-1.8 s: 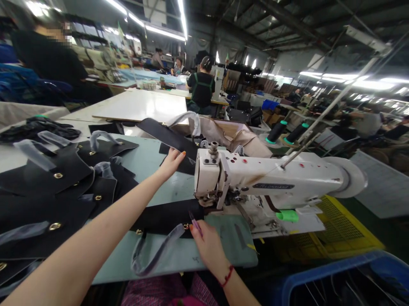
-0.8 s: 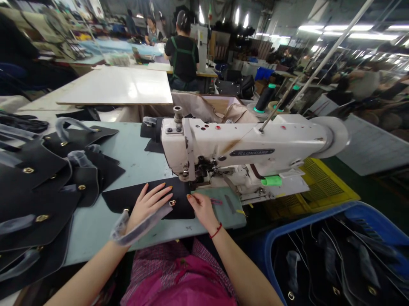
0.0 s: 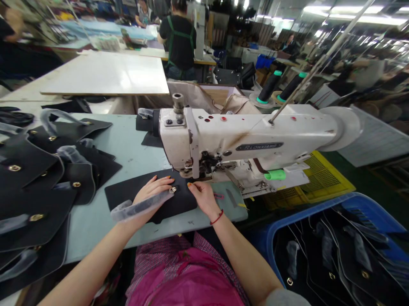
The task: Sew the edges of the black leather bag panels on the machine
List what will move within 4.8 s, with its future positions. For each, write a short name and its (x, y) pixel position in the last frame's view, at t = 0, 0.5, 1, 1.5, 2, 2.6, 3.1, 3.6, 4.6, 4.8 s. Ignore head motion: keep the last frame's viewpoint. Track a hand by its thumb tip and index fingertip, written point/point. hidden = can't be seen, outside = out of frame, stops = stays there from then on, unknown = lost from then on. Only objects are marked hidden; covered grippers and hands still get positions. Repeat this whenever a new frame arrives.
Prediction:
black leather bag panel with wrapped handle: (153, 196) (151, 196) (156, 203) (158, 204) (157, 203) (147, 196) (142, 192) (145, 190) (152, 186) (152, 185)
left hand: (165, 195)/(171, 188) (166, 192)/(168, 188) (168, 188)/(169, 183) (166, 188)/(169, 184) (166, 189)/(167, 184) (169, 192)/(171, 187) (167, 187)/(170, 183) (168, 177)/(168, 172) (182, 185)/(181, 192) (183, 182)/(177, 196)
right hand: (188, 183)/(193, 195) (190, 198)/(191, 205) (190, 196)/(191, 207) (189, 197)/(189, 208) (189, 198)/(189, 209) (189, 197)/(191, 210) (188, 195)/(190, 208) (187, 185)/(189, 200) (186, 179)/(186, 194) (188, 182)/(186, 192)

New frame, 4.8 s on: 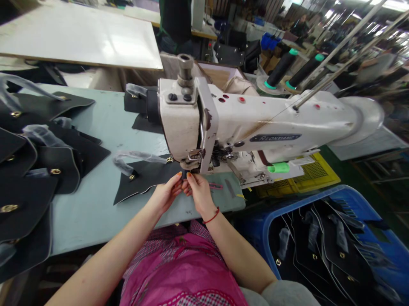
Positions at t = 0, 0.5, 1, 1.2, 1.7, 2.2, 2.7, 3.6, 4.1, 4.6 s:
black leather bag panel with wrapped handle: (148, 178) (147, 179) (148, 180) (147, 179) (145, 177) (148, 190) (161, 200) (179, 212) (182, 202) (184, 214)
left hand: (182, 173)/(175, 187) (183, 175)/(180, 185) (185, 175)/(176, 187) (185, 173)/(177, 184) (183, 167)/(175, 179) (184, 168)/(181, 180) (189, 178)/(193, 188) (186, 172)/(187, 165) (168, 172)/(167, 163) (180, 194)/(180, 188)
right hand: (188, 173)/(185, 183) (187, 174)/(186, 181) (195, 193)/(192, 196) (194, 198)/(191, 203) (193, 200)/(189, 205) (193, 200)/(189, 204) (198, 185)/(193, 185) (185, 176)/(191, 188) (188, 187)/(199, 195) (189, 203)/(187, 200)

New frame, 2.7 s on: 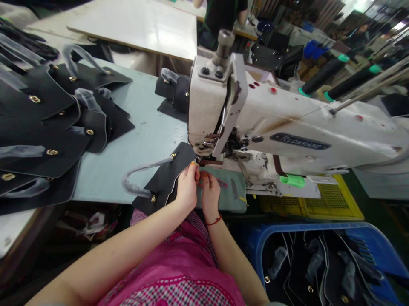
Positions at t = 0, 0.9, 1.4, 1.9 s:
black leather bag panel with wrapped handle: (167, 178) (181, 195) (186, 187) (184, 199)
left hand: (198, 165)/(199, 177) (196, 160)/(198, 154) (179, 156)/(181, 147) (185, 180)/(187, 174)
right hand: (205, 176)/(199, 175) (194, 163)/(197, 177) (195, 174)/(203, 185) (192, 189)/(191, 186)

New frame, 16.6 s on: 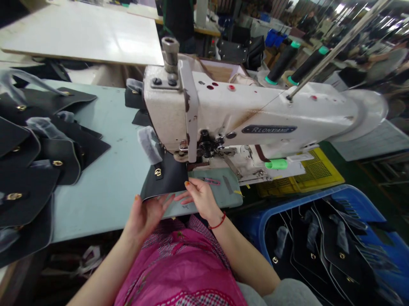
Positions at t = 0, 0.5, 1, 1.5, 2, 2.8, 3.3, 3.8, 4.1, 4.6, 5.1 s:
black leather bag panel with wrapped handle: (167, 166) (169, 166) (169, 167) (168, 168) (166, 162) (158, 152) (155, 151) (146, 171) (145, 173) (145, 176) (144, 178)
right hand: (184, 180)/(180, 183) (185, 191)/(180, 190) (185, 181)/(182, 193) (185, 184)/(185, 193) (184, 176)/(184, 185) (184, 181)/(182, 188) (184, 192)/(183, 196) (185, 192)/(186, 198) (184, 194)/(186, 199) (178, 164)/(185, 179) (179, 166)/(184, 180)

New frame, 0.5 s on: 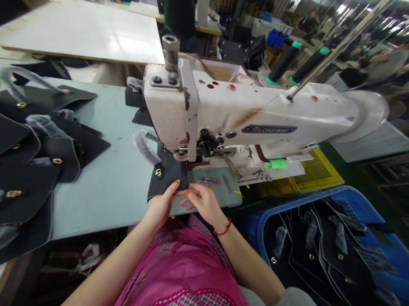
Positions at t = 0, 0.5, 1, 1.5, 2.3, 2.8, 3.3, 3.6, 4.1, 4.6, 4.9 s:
black leather bag panel with wrapped handle: (169, 166) (169, 167) (167, 167) (166, 162) (158, 151) (156, 151) (146, 171) (145, 172) (145, 176) (144, 177) (145, 188)
right hand: (185, 191)/(179, 190) (184, 181)/(182, 193) (185, 185)/(185, 193) (183, 176)/(184, 185) (184, 181)/(181, 188) (184, 192)/(182, 196) (185, 192)/(185, 198) (184, 194)/(186, 199) (178, 164)/(185, 179) (179, 166)/(184, 180) (181, 166)/(189, 178)

